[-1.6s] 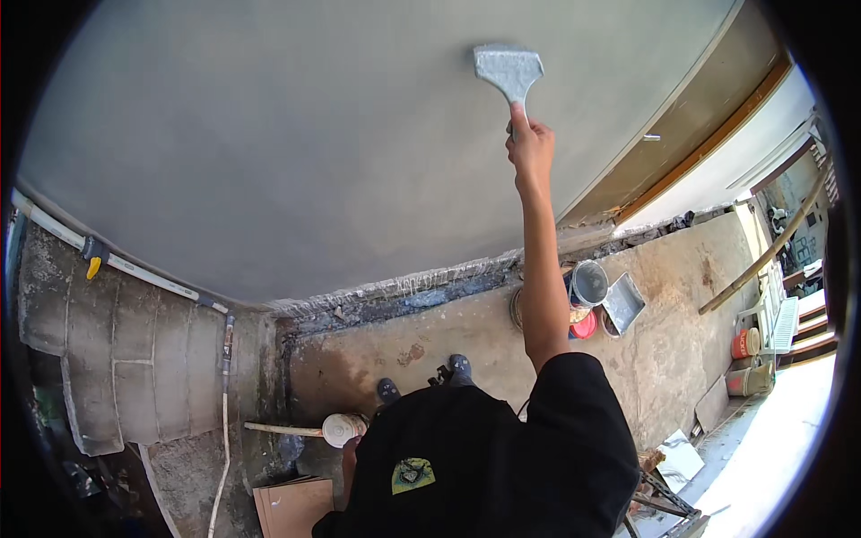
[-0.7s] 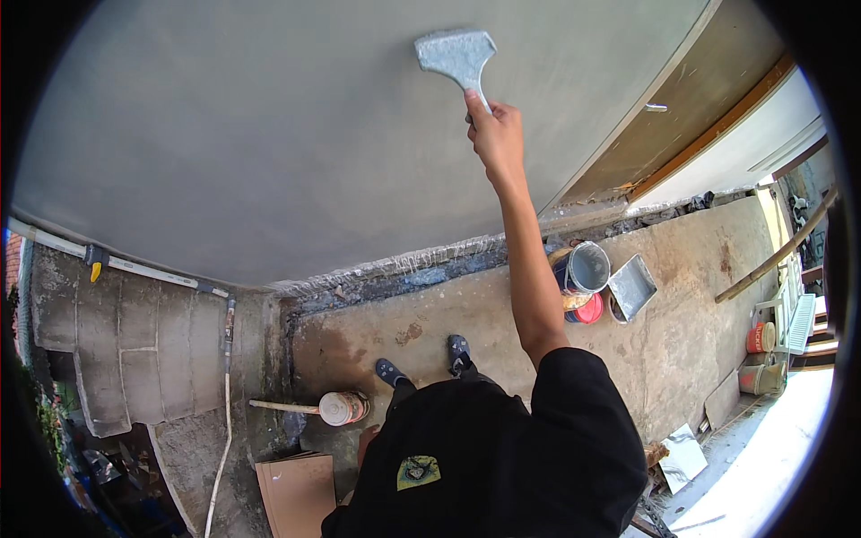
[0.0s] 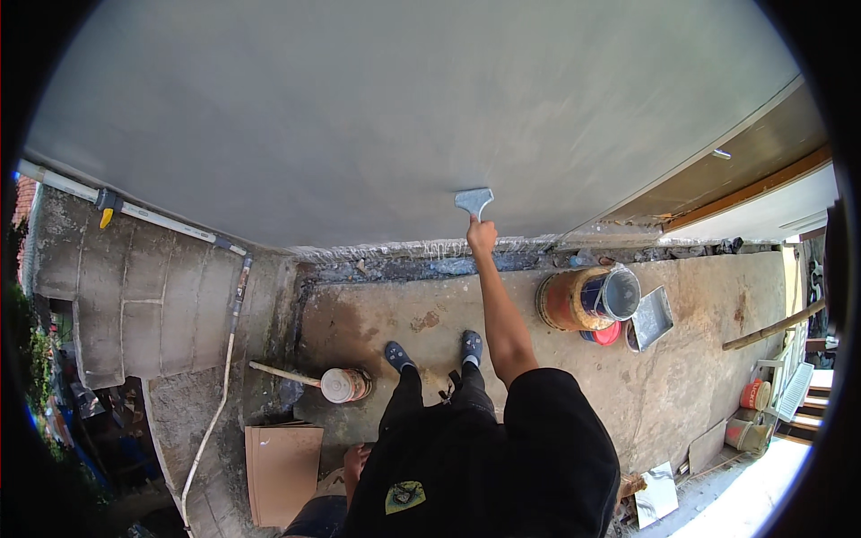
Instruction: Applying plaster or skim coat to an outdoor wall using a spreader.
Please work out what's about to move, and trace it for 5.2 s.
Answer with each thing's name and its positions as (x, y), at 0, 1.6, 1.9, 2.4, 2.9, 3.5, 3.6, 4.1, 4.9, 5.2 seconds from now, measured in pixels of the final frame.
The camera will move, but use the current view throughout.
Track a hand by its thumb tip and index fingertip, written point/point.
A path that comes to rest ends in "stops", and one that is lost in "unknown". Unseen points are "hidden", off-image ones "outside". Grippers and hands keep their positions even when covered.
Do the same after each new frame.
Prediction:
wide gray paint brush: (474, 202) (438, 21) (420, 190) (426, 191) (428, 180) (383, 160) (352, 129) (369, 208) (347, 137) (382, 213)
left hand: (353, 445)/(355, 440) (331, 425)/(337, 423) (320, 443)/(326, 442) (323, 452)/(329, 452) (319, 449)/(326, 449) (332, 436)/(338, 434) (332, 429)/(338, 427) (324, 452)/(330, 451) (320, 438)/(326, 437) (320, 435)/(326, 433)
right hand: (473, 214)/(478, 226) (437, 86)/(436, 121) (423, 213)/(424, 227) (429, 206)/(429, 226) (423, 205)/(423, 219) (380, 189)/(385, 210) (353, 166)/(358, 192) (368, 225)/(372, 235) (343, 174)/(346, 197) (386, 230)/(391, 245)

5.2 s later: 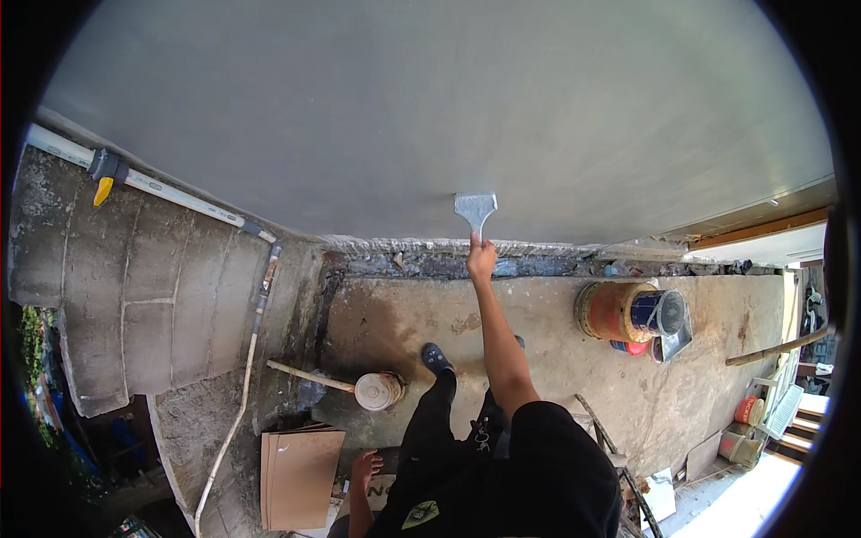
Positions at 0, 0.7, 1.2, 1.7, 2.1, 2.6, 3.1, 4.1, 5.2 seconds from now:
wide gray paint brush: (475, 211) (657, 167) (658, 165) (591, 212) (692, 166) (607, 207) (629, 183) (642, 170) (685, 189)
left hand: (372, 452)/(376, 449) (391, 419)/(395, 415) (414, 438)/(416, 433) (422, 456)/(426, 453) (417, 435)/(419, 431) (415, 448)/(416, 446) (413, 454)/(416, 452) (405, 445)/(409, 440) (467, 452)/(464, 447)
right hand: (479, 232)/(480, 249) (659, 195)/(648, 219) (655, 193)/(639, 210) (593, 225)/(591, 238) (689, 198)/(679, 224) (604, 227)/(598, 240) (633, 206)/(624, 228) (643, 196)/(636, 221) (687, 214)/(677, 233)

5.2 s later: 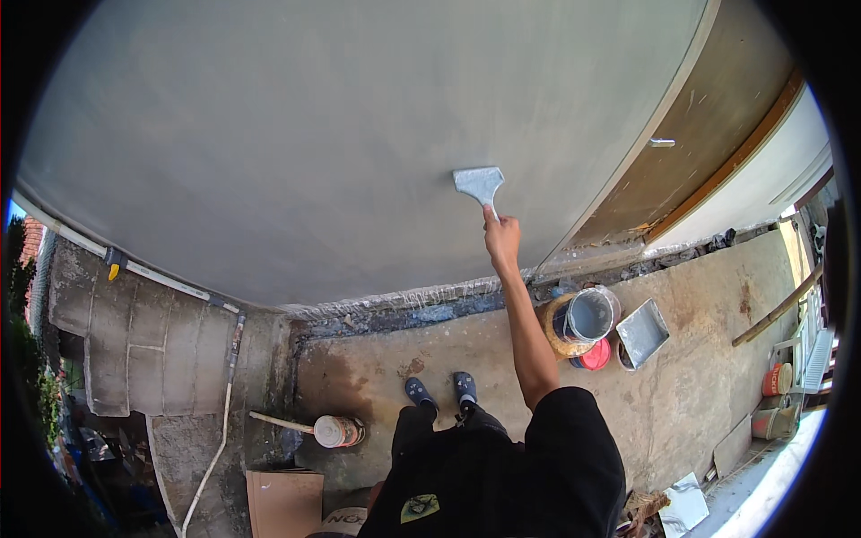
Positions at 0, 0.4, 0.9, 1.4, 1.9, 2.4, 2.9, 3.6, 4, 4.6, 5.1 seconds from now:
wide gray paint brush: (480, 186) (475, 100) (459, 244) (431, 85) (449, 278) (582, 276) (603, 313) (578, 316) (587, 314) (599, 328) (596, 331)
left hand: (387, 475)/(387, 472) (364, 452)/(370, 452) (360, 475)/(362, 477) (332, 434)/(336, 433) (345, 460)/(350, 461) (383, 439)/(387, 437) (442, 469)/(443, 466) (447, 518)/(446, 514) (450, 496)/(451, 496) (445, 442)/(447, 440) (442, 452)/(444, 450)
right hand: (490, 208)/(492, 231) (486, 140)/(485, 170) (460, 255)/(469, 266) (442, 133)/(441, 168) (449, 287)/(454, 300) (581, 293)/(580, 310) (612, 317)/(621, 318) (581, 323)/(583, 322) (586, 324)/(592, 324) (607, 342)/(611, 345) (603, 347)/(607, 356)

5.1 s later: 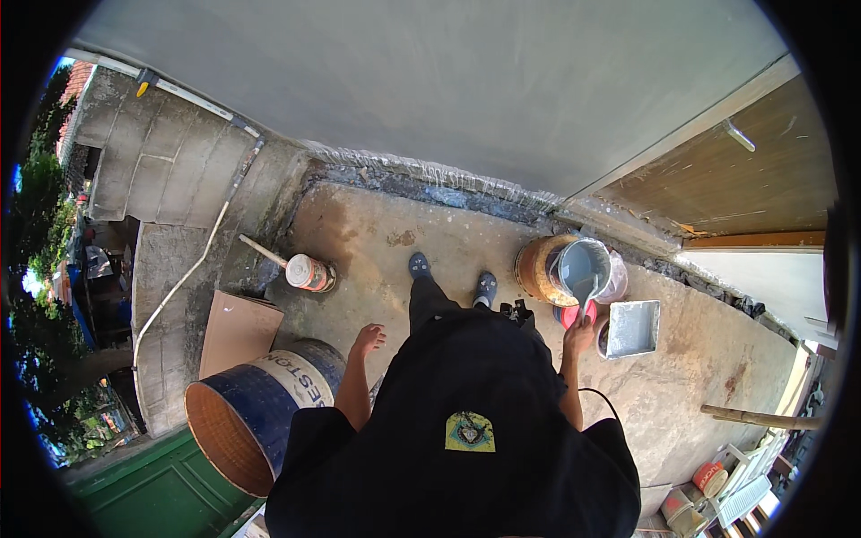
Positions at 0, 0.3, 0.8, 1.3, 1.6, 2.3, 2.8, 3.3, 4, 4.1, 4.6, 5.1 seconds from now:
wide gray paint brush: (583, 288) (580, 290) (577, 286) (579, 290) (579, 288) (590, 280) (336, 132) (206, 29) (268, 56) (231, 46) (201, 28) (206, 9)
left hand: (379, 327)/(383, 326) (381, 327)/(386, 327) (381, 330)/(385, 329) (377, 318)/(381, 317) (382, 315)/(379, 309) (368, 336)/(361, 330) (317, 324)/(321, 324) (256, 269)/(262, 268) (272, 306)/(278, 306) (264, 302)/(270, 300) (258, 272)/(265, 272) (232, 212)/(238, 214)
right hand: (581, 310)/(580, 321) (580, 312)/(579, 322) (578, 307)/(578, 317) (577, 307)/(576, 315) (579, 304)/(578, 314) (572, 284)/(572, 292) (347, 154)/(354, 160) (208, 49)/(220, 57) (264, 69)/(266, 78) (234, 60)/(236, 69) (196, 54)/(207, 53) (206, 40)/(208, 32)

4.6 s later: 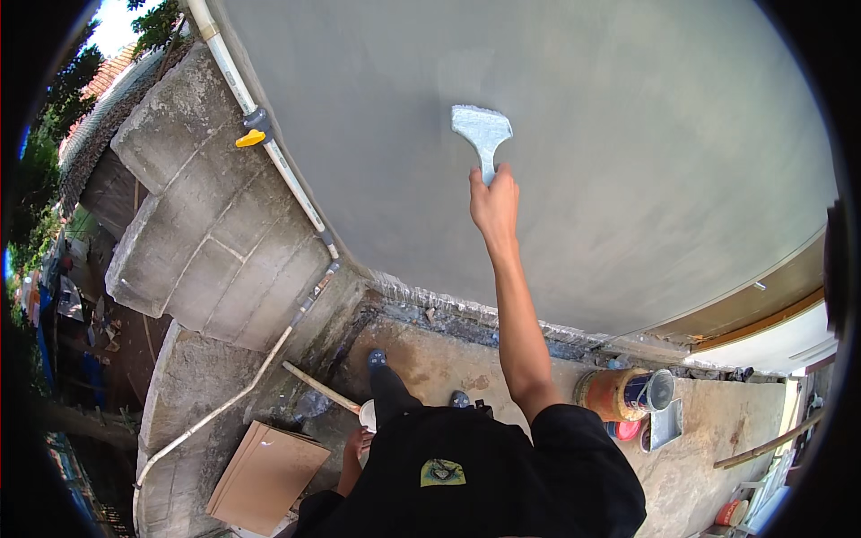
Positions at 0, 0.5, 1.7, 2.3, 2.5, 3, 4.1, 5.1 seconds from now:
wide gray paint brush: (483, 133) (483, 107) (388, 197) (292, 34) (321, 133) (308, 144) (332, 118) (277, 44)
left hand: (364, 434)/(366, 432) (303, 355)/(306, 358) (299, 341)/(302, 345) stops
right hand: (464, 168)/(476, 176) (472, 152)/(489, 146) (390, 223)/(397, 212) (303, 80)/(303, 53) (319, 174)/(322, 148) (323, 162)/(324, 161) (335, 148)/(344, 132) (286, 91)/(294, 54)

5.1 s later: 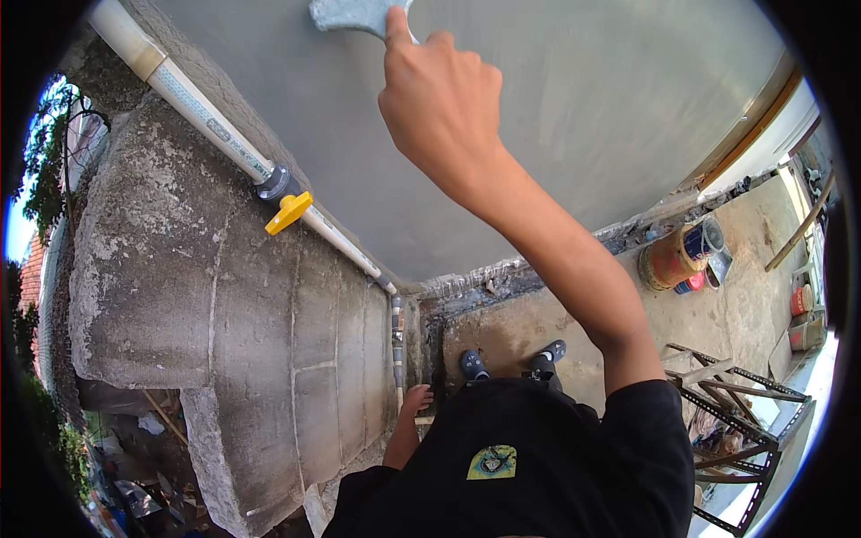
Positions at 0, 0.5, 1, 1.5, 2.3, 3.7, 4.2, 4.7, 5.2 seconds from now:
wide gray paint brush: (365, 13) (430, 192) (470, 84) (481, 140) (539, 110) (520, 164) (522, 52) (499, 130) (486, 140)
right hand: (416, 83)/(404, 26) (447, 223)/(443, 190) (495, 151)/(490, 106) (507, 175)/(496, 149) (561, 160)/(554, 126) (536, 196)/(531, 174) (547, 122)/(539, 81) (530, 167)/(514, 141) (505, 190)/(499, 153)

